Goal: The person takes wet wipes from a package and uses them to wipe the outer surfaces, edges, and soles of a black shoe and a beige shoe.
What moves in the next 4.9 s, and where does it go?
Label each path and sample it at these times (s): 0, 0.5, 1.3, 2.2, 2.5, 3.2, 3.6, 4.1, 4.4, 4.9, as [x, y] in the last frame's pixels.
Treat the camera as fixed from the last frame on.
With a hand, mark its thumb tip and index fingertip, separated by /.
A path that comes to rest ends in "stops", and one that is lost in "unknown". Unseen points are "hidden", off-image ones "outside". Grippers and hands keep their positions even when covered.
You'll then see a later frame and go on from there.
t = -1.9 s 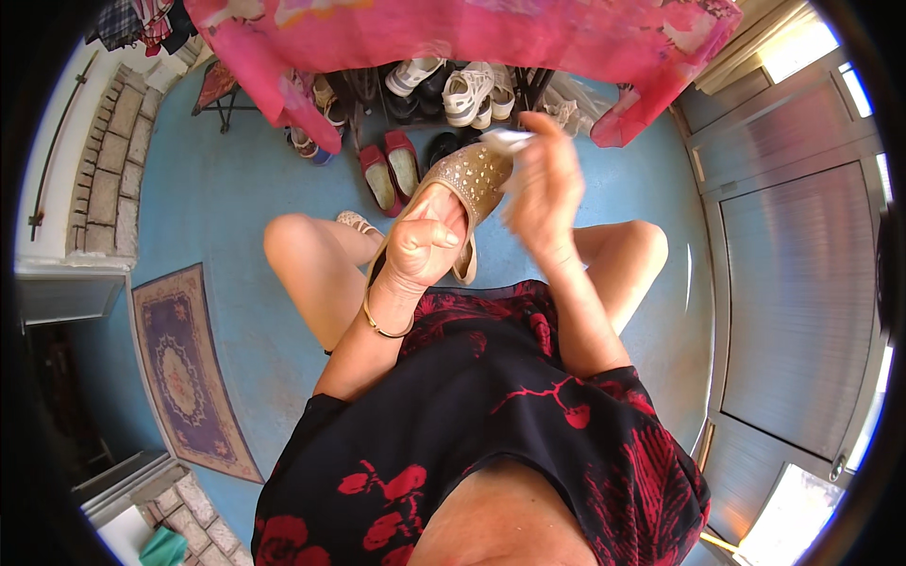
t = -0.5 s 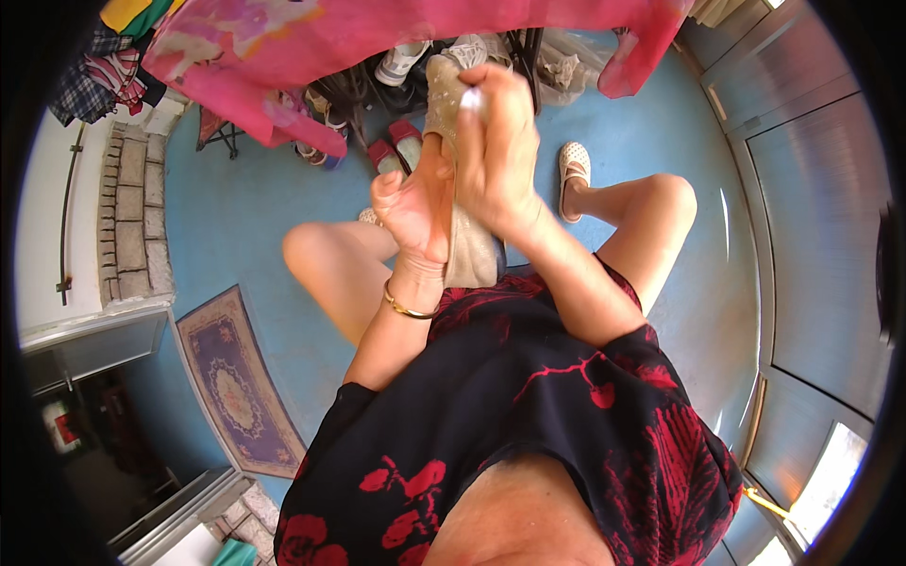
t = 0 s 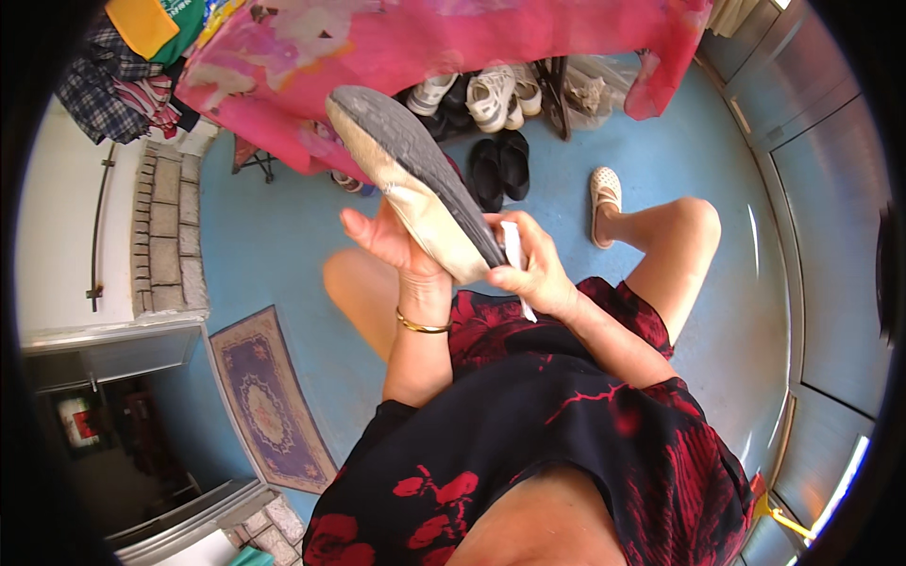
beige studded flat shoe: [413, 184] [421, 180] [473, 187] [502, 234] [505, 219] [457, 250] [491, 233] [477, 223] [480, 206] [457, 205]
white wet wipe: [515, 258] [533, 246] [522, 233] [464, 208] [530, 177] [480, 202] [515, 175] [513, 233] [549, 197] [519, 202]
left hand: [334, 224]/[382, 126] [380, 202]/[396, 152] [458, 202]/[479, 185] [476, 236]/[486, 208] [479, 219]/[491, 191] [485, 225]/[504, 211] [465, 213]/[489, 199] [422, 209]/[452, 193] [411, 199]/[446, 186] [395, 204]/[435, 183]
right hand: [499, 260]/[492, 220] [494, 251]/[526, 222] [495, 237]/[512, 212] [475, 215]/[470, 197] [536, 135]/[529, 139] [488, 209]/[497, 208] [523, 177]/[521, 168] [527, 208]/[523, 195] [577, 170]/[571, 159] [522, 196]/[537, 168]

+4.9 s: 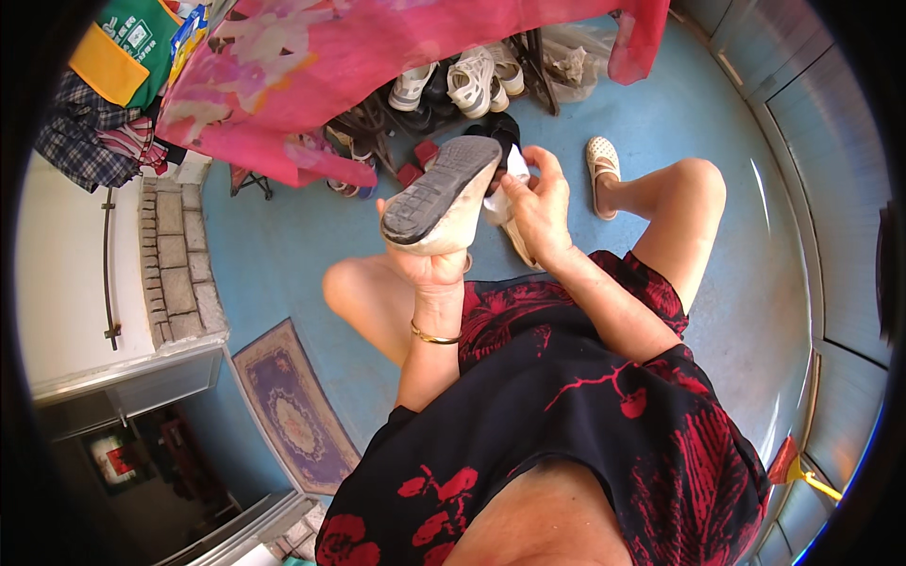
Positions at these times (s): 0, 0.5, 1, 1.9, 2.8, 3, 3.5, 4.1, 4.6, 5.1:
beige studded flat shoe: [442, 195] [441, 195] [440, 208] [453, 199] [450, 212] [463, 196] [502, 186] [550, 188] [559, 203] [559, 203]
beige studded flat shoe: [520, 242] [520, 242] [520, 242] [520, 242] [520, 242] [520, 242] [520, 242] [520, 242] [503, 166] [485, 152]
white wet wipe: [507, 184] [463, 210] [471, 184] [490, 169] [480, 205] [557, 182] [543, 162] [668, 143] [648, 145] [630, 145]
left hand: [380, 204]/[416, 177] [385, 207]/[409, 187] [395, 203]/[412, 188] [407, 197]/[418, 191] [409, 206]/[424, 190] [422, 194]/[455, 180] [534, 257]/[525, 251] [563, 233]/[563, 225] [521, 233]/[527, 243] [495, 221]/[501, 217]
right hand: [509, 177]/[521, 146] [479, 203]/[475, 199] [476, 188]/[479, 188] [481, 185]/[483, 187] [494, 216]/[483, 196] [560, 174]/[555, 164] [548, 152]/[542, 142] [658, 122]/[660, 122] [642, 134]/[636, 121] [619, 133]/[616, 126]

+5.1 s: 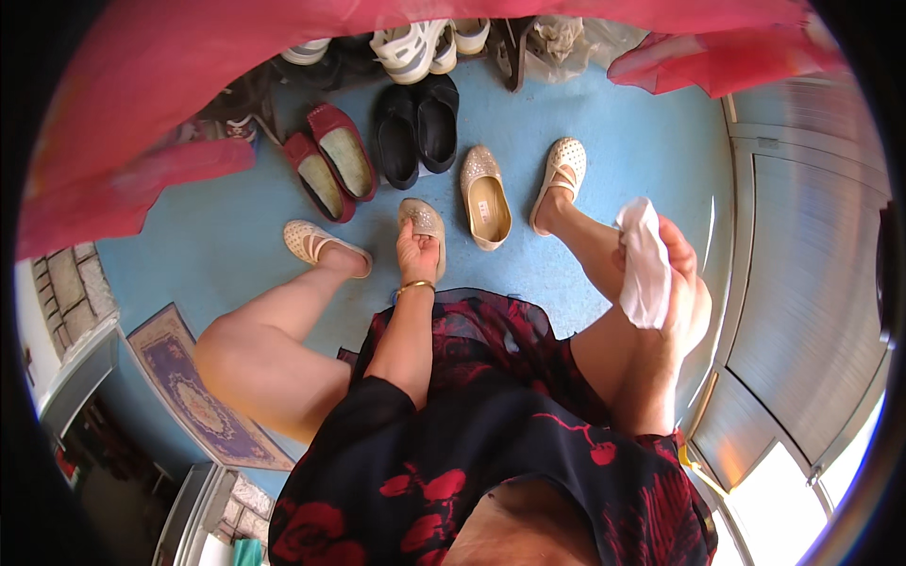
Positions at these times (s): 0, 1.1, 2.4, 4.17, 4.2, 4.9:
beige studded flat shoe: [422, 235] [269, 453] [313, 348] [341, 383] [342, 379] [372, 364]
white wet wipe: [643, 263] [511, 357] [342, 306] [551, 142] [576, 142] [438, 116]
left hand: [403, 215]/[411, 209] [436, 494]/[494, 378] [399, 336]/[390, 291] [253, 441]/[392, 216] [240, 433]/[380, 213] [289, 365]/[382, 229]
right hand: [636, 240]/[632, 217] [506, 333]/[492, 245] [389, 333]/[348, 330] [599, 79]/[552, 83] [621, 88]/[571, 87] [473, 119]/[444, 110]

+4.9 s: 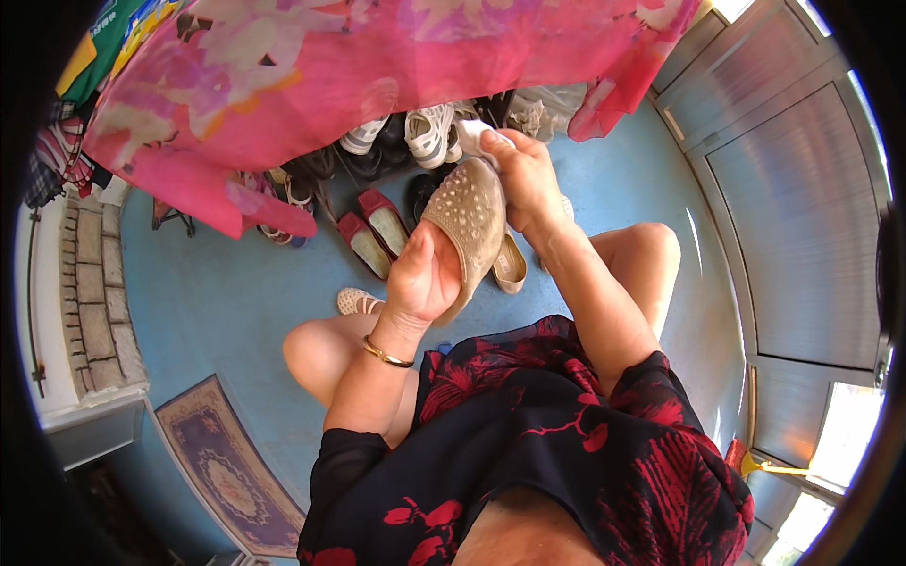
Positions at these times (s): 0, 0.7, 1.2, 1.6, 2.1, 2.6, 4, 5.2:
beige studded flat shoe: [462, 233] [457, 240] [412, 229] [418, 234] [422, 239] [441, 268] [414, 226] [434, 244]
white wet wipe: [474, 139] [440, 146] [445, 244] [409, 153] [460, 216] hidden [437, 217] [502, 215]
left hand: [416, 231]/[457, 186] [396, 202]/[449, 171] [377, 185]/[395, 189] [372, 185]/[393, 164] [378, 190]/[392, 173] [407, 205]/[422, 191] [429, 207]/[439, 202] [404, 191]/[420, 199]
right hand: [489, 133]/[475, 140] [454, 145]/[439, 133] [446, 263]/[440, 226] [436, 177]/[429, 151] [461, 241]/[455, 231] [426, 193]/[424, 192] [446, 240]/[441, 221] [505, 224]/[490, 206]

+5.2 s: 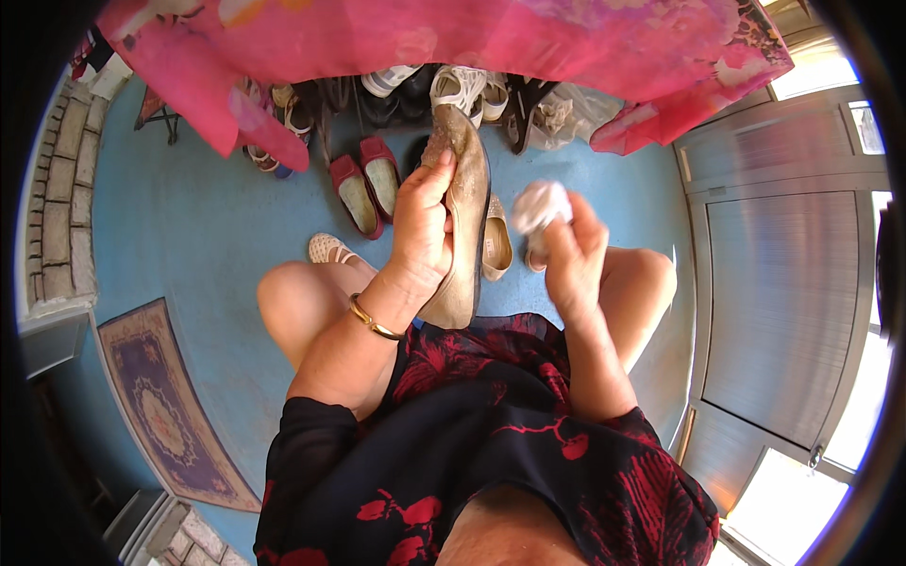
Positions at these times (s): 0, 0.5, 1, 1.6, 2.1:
beige studded flat shoe: [459, 215] [449, 218] [441, 201] [419, 184] [415, 185]
white wet wipe: [541, 207] [464, 178] [487, 259] [479, 192] [488, 194]
left hand: [443, 149]/[458, 163] [439, 143]/[456, 150] [393, 128]/[419, 135] [474, 184]/[487, 186] [462, 174]/[475, 179]
right hand: [542, 217]/[530, 194] [485, 216]/[481, 204] [501, 261]/[486, 260] [487, 209]/[496, 201] [486, 215]/[495, 210]

